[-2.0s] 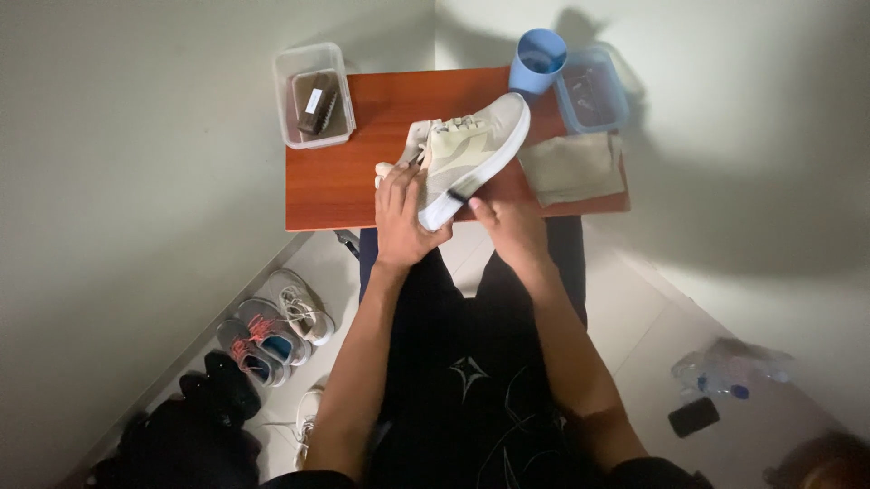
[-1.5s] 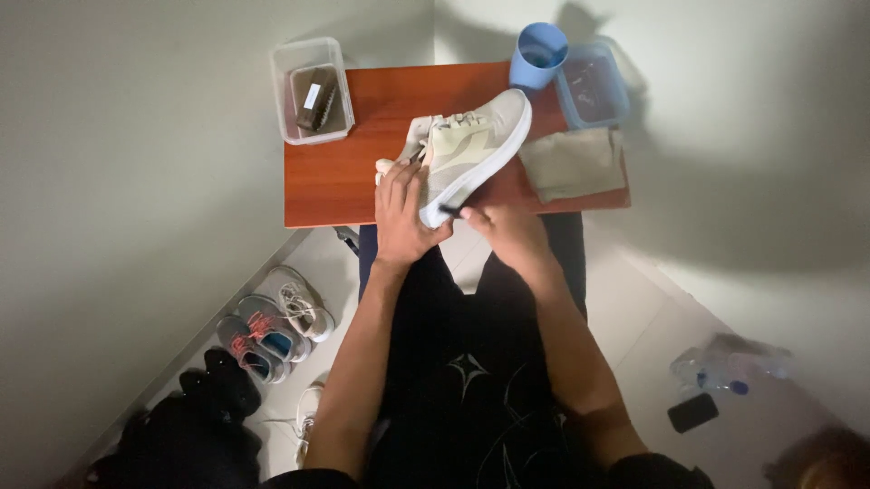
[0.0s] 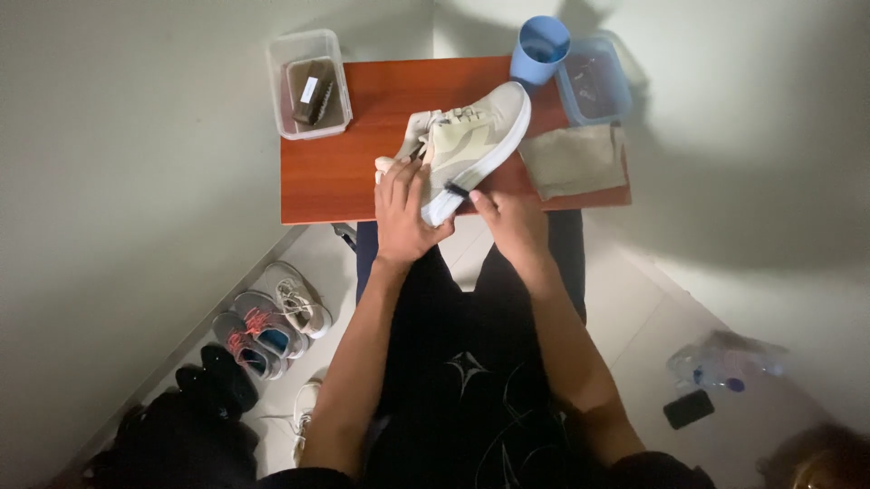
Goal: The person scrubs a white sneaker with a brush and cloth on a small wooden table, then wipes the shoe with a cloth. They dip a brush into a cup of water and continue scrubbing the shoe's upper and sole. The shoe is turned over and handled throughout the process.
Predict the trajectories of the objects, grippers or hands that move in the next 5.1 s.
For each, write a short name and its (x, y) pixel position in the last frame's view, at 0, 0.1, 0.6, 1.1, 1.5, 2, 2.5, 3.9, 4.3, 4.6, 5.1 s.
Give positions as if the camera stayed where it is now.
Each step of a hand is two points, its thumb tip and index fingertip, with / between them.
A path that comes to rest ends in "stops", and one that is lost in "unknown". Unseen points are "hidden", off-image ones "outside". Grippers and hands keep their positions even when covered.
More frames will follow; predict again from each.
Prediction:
small black handled brush: (466, 194) (469, 191) (465, 194) (458, 202) (476, 184) (479, 185) (476, 188) (445, 212) (444, 215) (469, 188) (471, 190)
right hand: (471, 189)/(493, 219) (478, 186)/(492, 217) (468, 196)/(488, 224) (464, 196)/(483, 222) (488, 181)/(500, 211) (487, 184)/(502, 217) (488, 188)/(505, 222) (451, 210)/(476, 232) (449, 212)/(474, 237) (475, 187)/(491, 218) (476, 191)/(494, 221)

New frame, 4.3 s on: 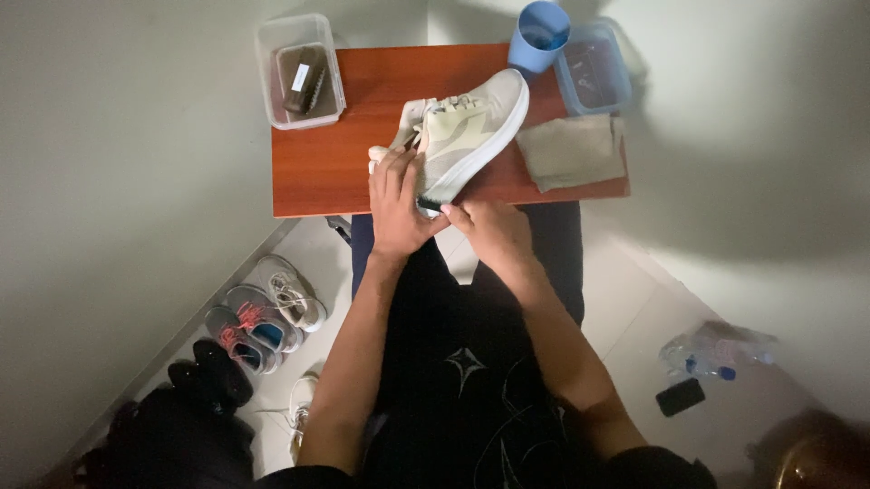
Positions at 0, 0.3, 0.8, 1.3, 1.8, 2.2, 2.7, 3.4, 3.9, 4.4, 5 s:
small black handled brush: (439, 208) (465, 180) (467, 181) (470, 179) (455, 206) (453, 203) (462, 191) (457, 191) (456, 196) (470, 182) (460, 195)
right hand: (444, 204)/(470, 230) (471, 179)/(488, 211) (472, 183)/(490, 213) (479, 183)/(493, 213) (462, 202)/(480, 228) (464, 203)/(485, 230) (470, 192)/(494, 223) (462, 189)/(485, 215) (459, 195)/(481, 220) (476, 182)/(492, 215) (465, 192)/(487, 223)

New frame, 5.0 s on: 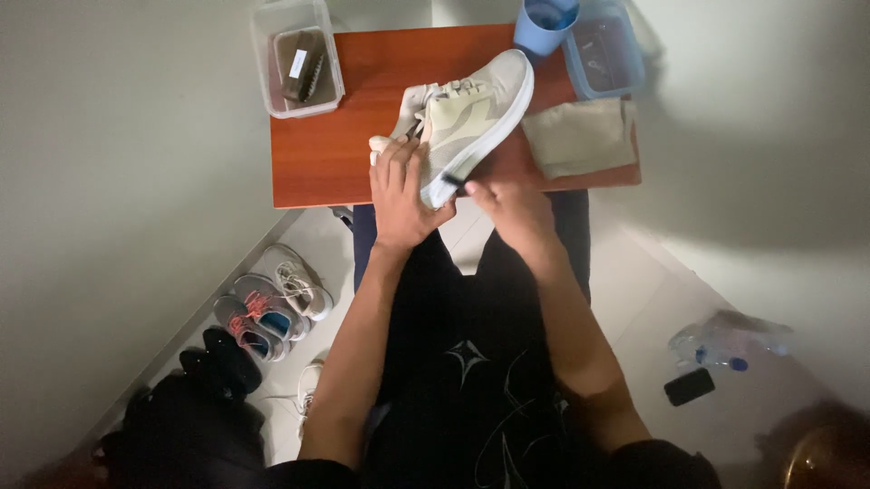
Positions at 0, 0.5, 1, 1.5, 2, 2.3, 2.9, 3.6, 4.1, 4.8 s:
small black handled brush: (462, 185) (480, 173) (466, 188) (474, 175) (480, 164) (473, 172) (482, 163) (477, 169) stops
right hand: (467, 182)/(490, 214) (486, 175)/(508, 206) (475, 183)/(498, 218) (481, 178)/(500, 207) (487, 165)/(506, 200) (479, 172)/(498, 202) (492, 162)/(503, 199) (486, 168)/(500, 203) stops

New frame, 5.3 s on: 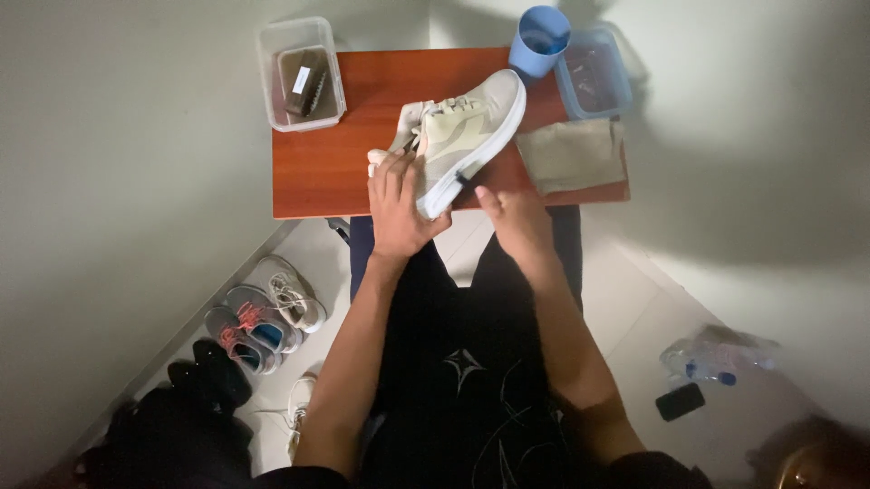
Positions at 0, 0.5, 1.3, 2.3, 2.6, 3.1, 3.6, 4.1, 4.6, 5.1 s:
small black handled brush: (472, 185) (459, 202) (477, 184) (453, 208) (475, 183) (469, 187) (452, 211) (453, 207) (461, 196) (468, 181)
right hand: (478, 188)/(493, 222) (466, 197)/(486, 229) (487, 184)/(497, 215) (458, 205)/(483, 234) (482, 186)/(504, 220) (477, 190)/(495, 218) (457, 207)/(474, 232) (458, 204)/(477, 233) (465, 194)/(485, 226) (473, 182)/(490, 213)

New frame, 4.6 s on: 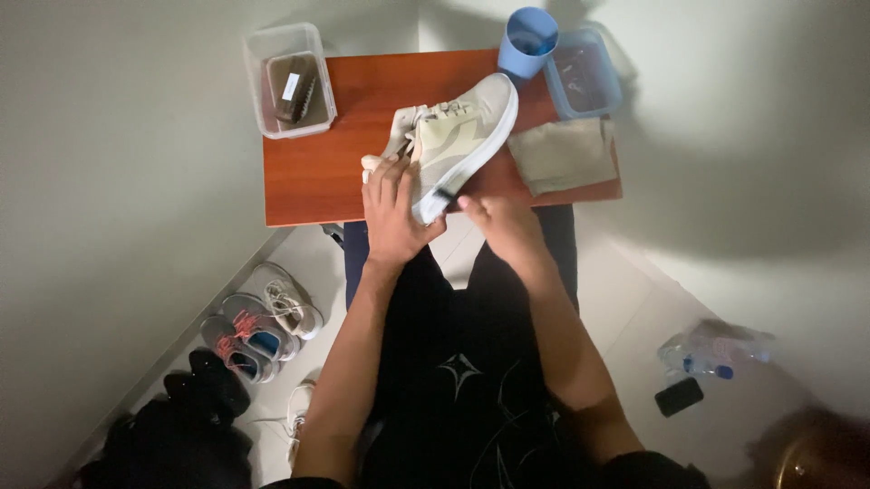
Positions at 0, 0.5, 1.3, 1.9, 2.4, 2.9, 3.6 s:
white and cream sneaker: (450, 139) (448, 137) (446, 135) (447, 136) (438, 130) (438, 125) (437, 113)
small black handled brush: (455, 200) (462, 184) (426, 220) (444, 196) (466, 167) (473, 180) (597, 52)
left hand: (445, 206)/(418, 163) (443, 205)/(416, 162) (449, 205)/(411, 159) (443, 205)/(412, 160) (430, 195)/(393, 144) (434, 194)/(398, 145) (436, 178)/(397, 141)
right hand: (459, 197)/(480, 229) (467, 186)/(484, 216) (430, 218)/(454, 241) (453, 191)/(467, 221) (472, 165)/(475, 194) (477, 171)/(482, 181) (603, 66)/(605, 57)

